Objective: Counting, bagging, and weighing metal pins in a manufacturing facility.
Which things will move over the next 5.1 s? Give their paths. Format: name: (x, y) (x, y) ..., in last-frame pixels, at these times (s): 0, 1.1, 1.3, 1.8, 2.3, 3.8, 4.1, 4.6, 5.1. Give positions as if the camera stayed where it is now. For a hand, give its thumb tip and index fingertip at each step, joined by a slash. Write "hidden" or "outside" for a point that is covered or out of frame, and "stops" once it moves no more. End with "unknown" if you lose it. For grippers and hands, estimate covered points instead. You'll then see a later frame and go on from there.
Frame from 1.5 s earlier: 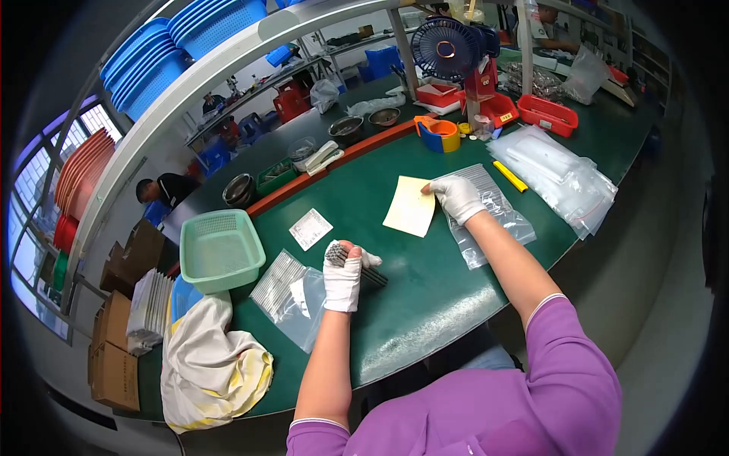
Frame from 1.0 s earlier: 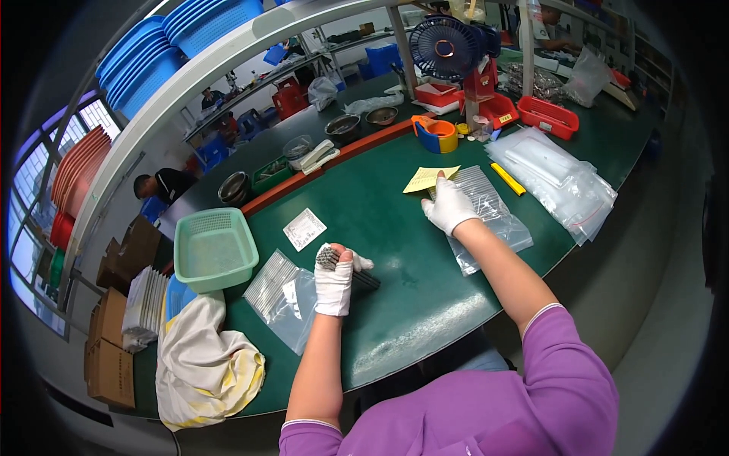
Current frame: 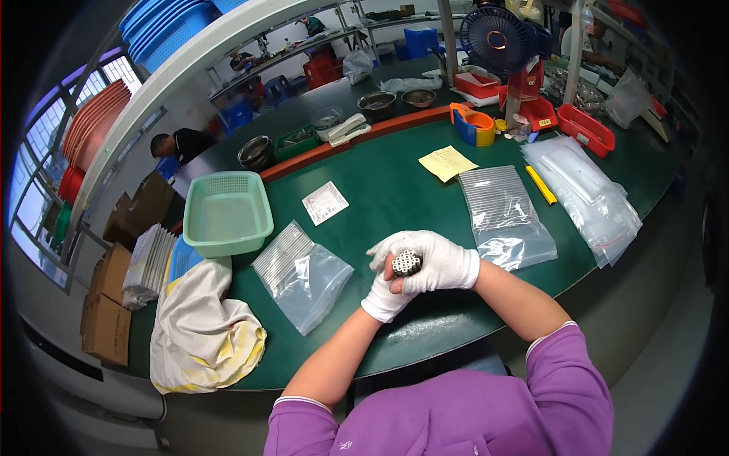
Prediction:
bundle of metal pins: (406, 266) (402, 269) (475, 347) (512, 382) (506, 380) (502, 389) stops
left hand: (420, 274)/(410, 246) (416, 262)/(407, 267) (510, 375)/(496, 359) (526, 396)/(529, 391) (521, 394)/(524, 389) (515, 400)/(519, 396) stops
right hand: (395, 292)/(383, 268) (405, 300)/(405, 271) (465, 345)/(464, 328) (504, 393)/(505, 378) (501, 392)/(500, 379) (502, 388)/(498, 372) (498, 392)/(497, 372) (502, 386)/(498, 371) (502, 386)/(498, 371)

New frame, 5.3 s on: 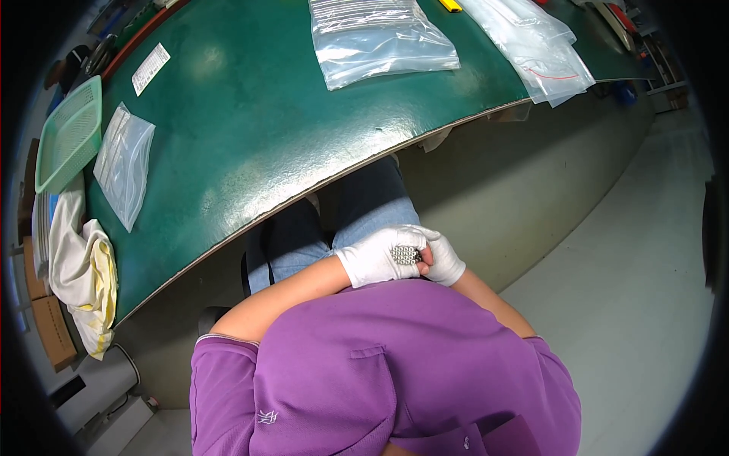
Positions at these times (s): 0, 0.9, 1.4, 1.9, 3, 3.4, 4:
bundle of metal pins: (406, 255) (412, 259) (412, 258) (409, 256) (405, 254) (402, 253) (390, 250)
left hand: (426, 273)/(426, 265) (429, 272)/(428, 263) (428, 270)/(427, 262) (428, 273)/(427, 264) (427, 271)/(424, 264) (425, 270)/(422, 263) (411, 270)/(411, 264)
right hand: (402, 260)/(396, 231) (408, 245)/(395, 227) (411, 235)/(394, 228) (407, 242)/(393, 230) (398, 260)/(390, 234) stops

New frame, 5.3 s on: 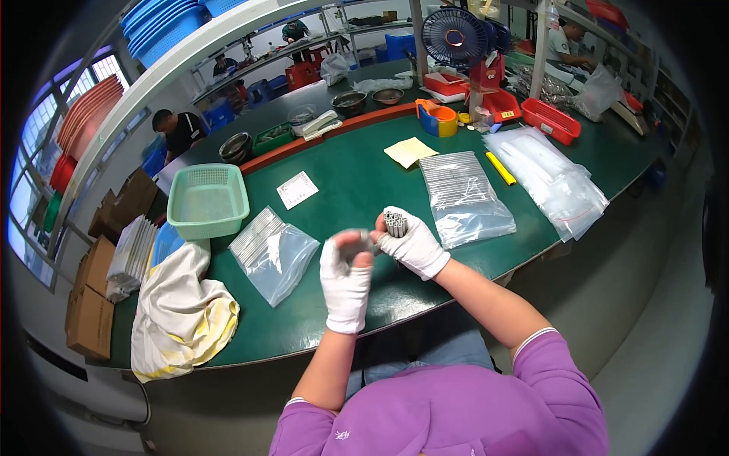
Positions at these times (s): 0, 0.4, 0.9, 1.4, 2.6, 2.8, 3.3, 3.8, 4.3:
bundle of metal pins: (394, 225) (380, 229) (464, 343) (469, 359) (443, 265) (408, 258) (355, 267) (373, 224) (382, 224)
left hand: (377, 252)/(361, 237) (405, 223)/(399, 225) (485, 364)/(476, 355) (486, 373)/(486, 369) (468, 282)/(452, 265) (434, 263)/(422, 258) (309, 243)/(326, 254) (339, 278)/(345, 270) (287, 287)/(271, 277)
right hand: (370, 236)/(378, 233) (377, 257)/(373, 241) (456, 359)/(453, 340) (464, 376)/(463, 360) (422, 286)/(413, 264) (397, 283)/(393, 259) (364, 298)/(361, 253) (351, 214)/(359, 215) (363, 238)/(368, 236)

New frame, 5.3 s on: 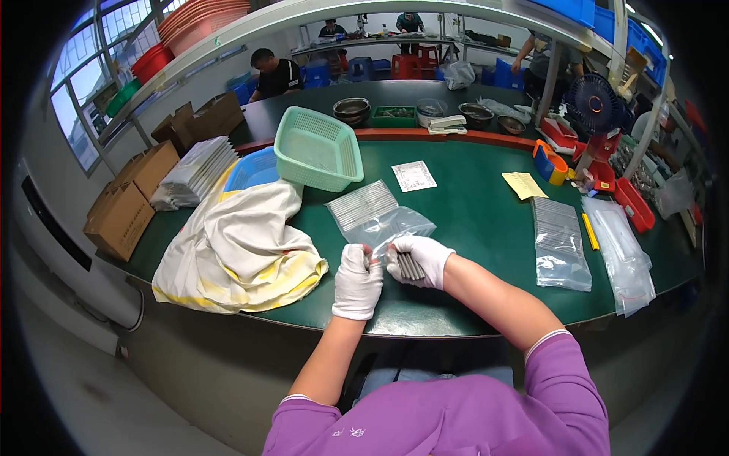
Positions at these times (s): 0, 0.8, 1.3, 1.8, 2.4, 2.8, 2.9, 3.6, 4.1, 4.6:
bundle of metal pins: (408, 263) (389, 227) hidden hidden hidden hidden hidden hidden hidden hidden
left hand: (374, 256)/(366, 250) (387, 246)/(378, 252) (388, 252)/(379, 257) (383, 255)/(377, 257) (393, 257)/(387, 258) (393, 260)/(388, 260) (394, 260)/(389, 259) (393, 263)/(384, 262) (381, 269)/(382, 260) (363, 278)/(373, 266)
right hand: (388, 247)/(385, 249) (388, 231)/(381, 227) (376, 240)/(373, 233) (367, 241)/(373, 236) (364, 237)/(360, 218) (374, 244)/(367, 216) (369, 237)/(364, 210) (381, 257)/(380, 232) (430, 292)/(422, 271) (433, 296)/(424, 282)

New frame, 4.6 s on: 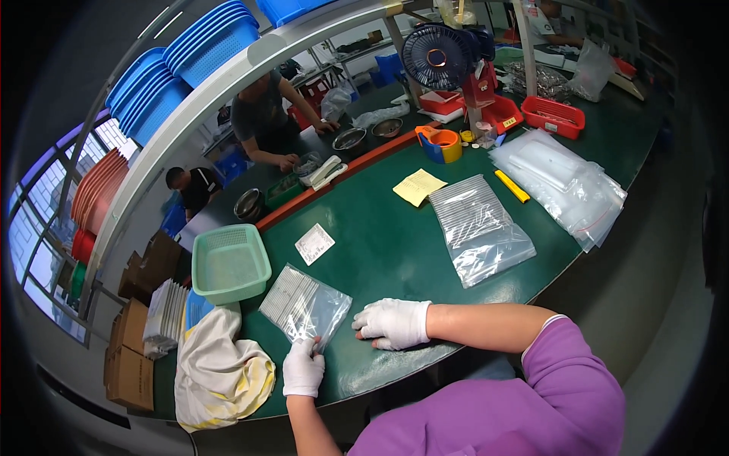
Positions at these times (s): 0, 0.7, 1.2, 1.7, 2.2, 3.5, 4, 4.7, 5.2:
left hand: (314, 354)/(316, 341) (314, 354)/(311, 347) (308, 357)/(304, 345) (294, 357)/(283, 352) (296, 358)/(286, 343) (314, 360)/(299, 341) (321, 352)/(305, 337) (315, 350)/(293, 334) (459, 283)/(449, 264)

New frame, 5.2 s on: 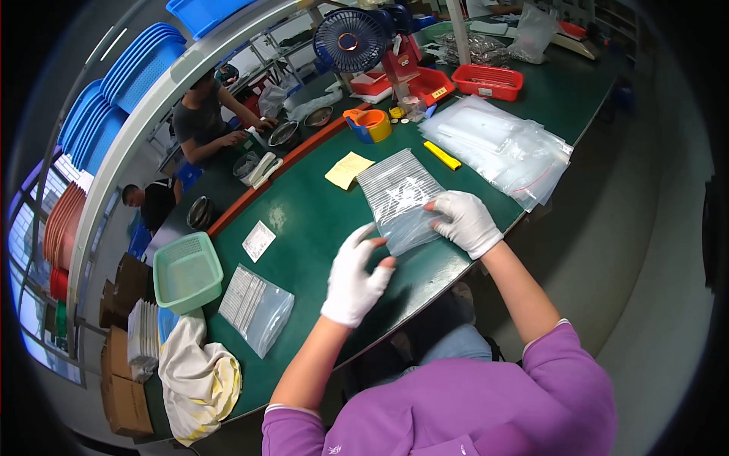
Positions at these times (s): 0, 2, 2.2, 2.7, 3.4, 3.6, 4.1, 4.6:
large clear zip bag of pins: (404, 201) (406, 198) (408, 198) (404, 207) (525, 95) (602, 95) (621, 80) (640, 64)
left hand: (391, 260)/(380, 242) (388, 241)/(375, 229) (392, 246)/(387, 226) (385, 271)/(388, 247) (467, 81)/(482, 86) (554, 92)/(565, 102) (578, 85)/(583, 112) (629, 86)/(638, 99)
right hand: (435, 220)/(433, 206) (447, 205)/(446, 190) (445, 213)/(440, 199) (448, 247)/(429, 226) (558, 96)/(536, 89) (617, 94)/(603, 87) (642, 64)/(637, 56) (647, 53)/(647, 49)

